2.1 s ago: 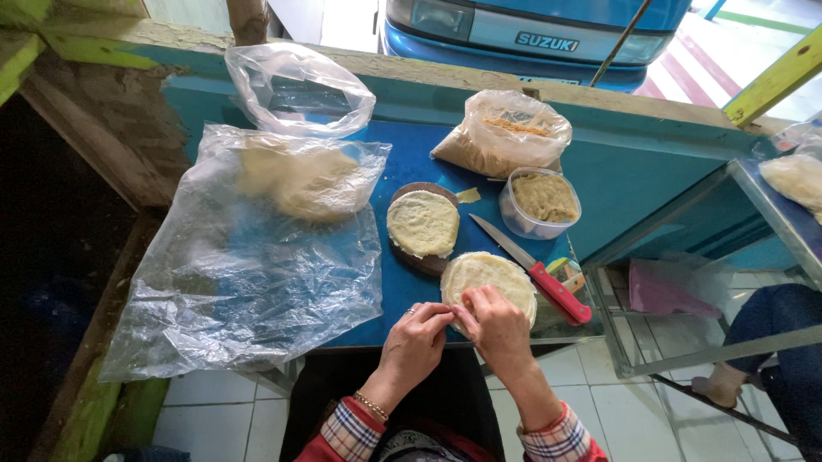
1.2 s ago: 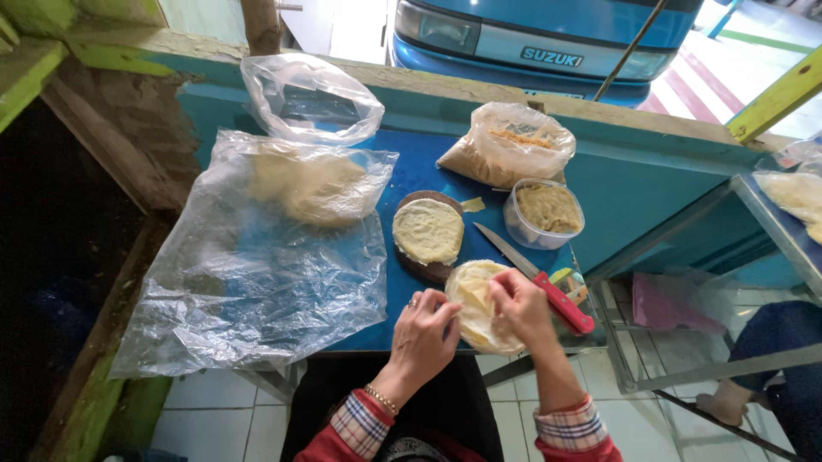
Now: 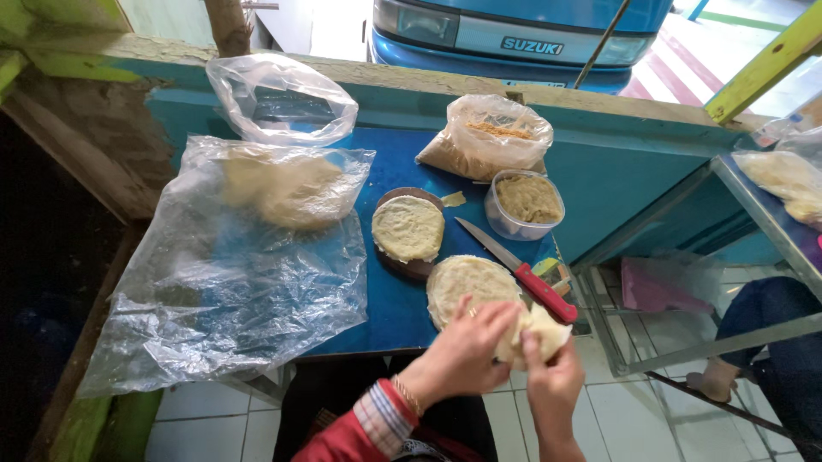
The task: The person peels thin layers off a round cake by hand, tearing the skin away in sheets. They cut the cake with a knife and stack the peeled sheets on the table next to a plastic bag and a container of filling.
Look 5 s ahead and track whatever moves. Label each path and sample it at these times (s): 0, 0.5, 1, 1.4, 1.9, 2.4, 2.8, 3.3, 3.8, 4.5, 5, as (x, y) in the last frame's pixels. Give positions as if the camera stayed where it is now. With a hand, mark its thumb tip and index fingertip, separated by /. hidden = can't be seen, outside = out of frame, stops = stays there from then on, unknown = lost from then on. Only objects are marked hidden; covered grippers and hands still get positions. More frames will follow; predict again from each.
thin round pastry sheet: (536, 336) (489, 319) (474, 322) (467, 345) (437, 372) (447, 360) (447, 351) (427, 355) (418, 366) (428, 393) (437, 372)
left hand: (507, 369)/(515, 305) (486, 323)/(497, 309) (443, 317)/(447, 302) (440, 326)/(438, 329) (426, 334)/(435, 350) (431, 364)/(430, 361) (424, 349)/(426, 343) (411, 351)/(422, 346) (416, 354)/(424, 351) (452, 369)/(452, 369) (428, 356)/(430, 352)
right hand: (525, 335)/(532, 325) (505, 319)/(511, 279) (510, 317)/(501, 313) (486, 332)/(491, 318) (465, 363)/(470, 331) (461, 351)/(461, 348) (471, 324)/(465, 331) (459, 336)/(460, 323) (440, 362)/(438, 350) (462, 379)/(465, 377) (463, 355)/(459, 351)

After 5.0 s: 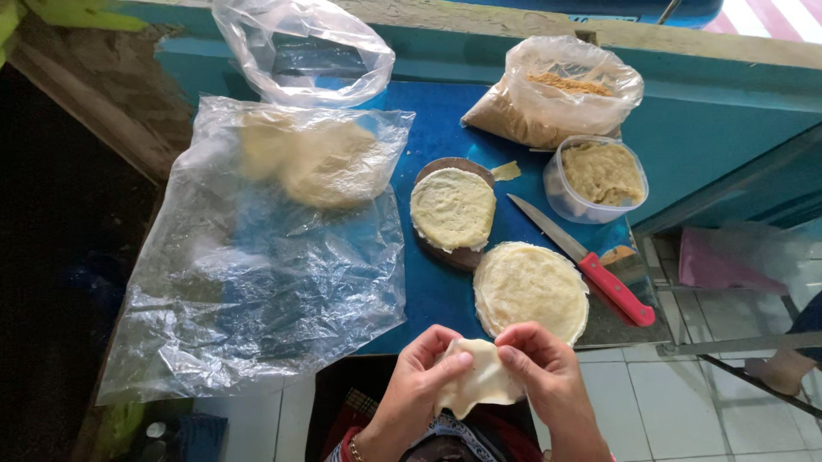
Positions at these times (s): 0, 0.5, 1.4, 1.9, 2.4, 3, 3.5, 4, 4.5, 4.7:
thin round pastry sheet: (478, 377) (479, 380) (502, 343) (470, 221) (457, 213) (451, 210) stops
left hand: (467, 356)/(469, 350) (470, 359)/(486, 353) (466, 323)/(473, 311) (440, 178)/(440, 180) (423, 174)/(422, 172) (435, 204)/(437, 196) (484, 322)/(490, 313) (479, 352)/(494, 333) stops
right hand: (505, 351)/(500, 345) (514, 349)/(506, 340) (531, 314)/(530, 305) (473, 176)/(475, 175) (445, 169)/(445, 162) (460, 162)/(459, 147) (520, 330)/(529, 321) (509, 338)/(515, 335) (505, 331)/(512, 327) (511, 328)/(516, 324)

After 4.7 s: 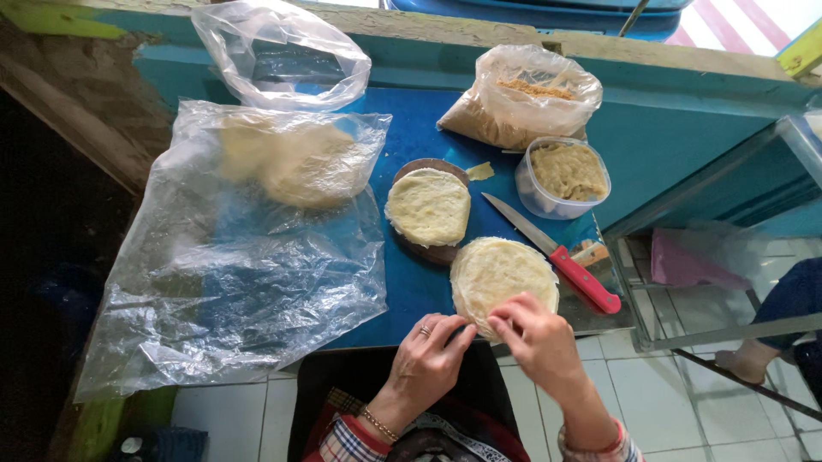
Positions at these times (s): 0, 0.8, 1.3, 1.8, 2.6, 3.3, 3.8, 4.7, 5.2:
thin round pastry sheet: (503, 282) (503, 281) (502, 282) (502, 281) (502, 281) (499, 301) (497, 297) (503, 291) (528, 258)
left hand: (462, 343)/(473, 325) (482, 329)/(477, 319) (481, 318)/(475, 323) (484, 322)/(477, 325) (483, 321)/(478, 323) (480, 313)/(472, 322) (475, 326)/(473, 302) (481, 337)/(486, 310) (479, 338)/(487, 312)
right hand: (490, 321)/(495, 317) (493, 317)/(496, 317) (494, 314)/(496, 313) (493, 326)/(493, 316) (498, 321)/(500, 312) (512, 299)/(511, 293) (502, 284)/(505, 279) (488, 285)/(499, 264) (519, 231)/(531, 220)

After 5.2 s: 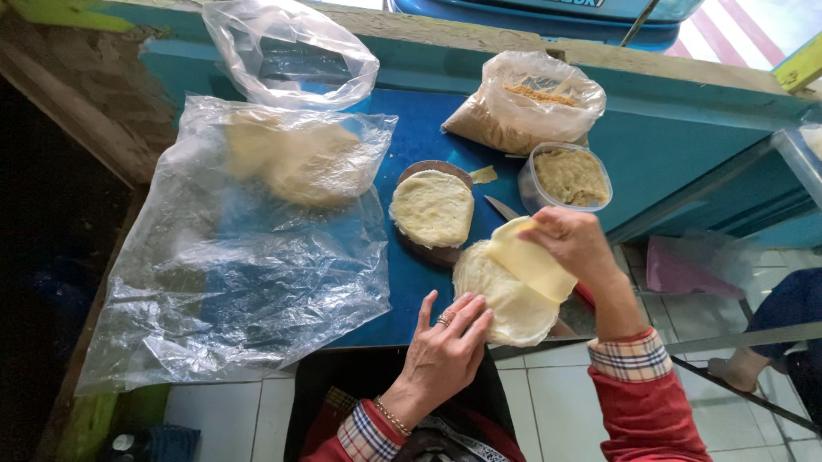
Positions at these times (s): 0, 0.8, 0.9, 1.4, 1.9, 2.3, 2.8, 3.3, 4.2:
thin round pastry sheet: (530, 262) (487, 224) (472, 219) (438, 209) stops
thin round pastry sheet: (506, 300) (506, 300) (506, 300) (506, 300) (506, 300) (506, 300) (506, 300) (513, 285) (526, 278)
left hand: (479, 340)/(487, 314) (471, 205)/(469, 189) (450, 209)/(442, 202) (415, 161)/(416, 162) (414, 195)/(408, 177) (453, 278)/(455, 274) (476, 324)/(477, 319) (474, 306)/(479, 304) (496, 247)/(493, 249)
right hand: (521, 235)/(532, 224) (499, 189)/(496, 181) (481, 196)/(476, 191) (425, 172)/(432, 165) (456, 191)/(456, 180) (504, 309)/(505, 299) (500, 329)/(505, 319) (498, 329)/(502, 321) (539, 251)/(539, 247)

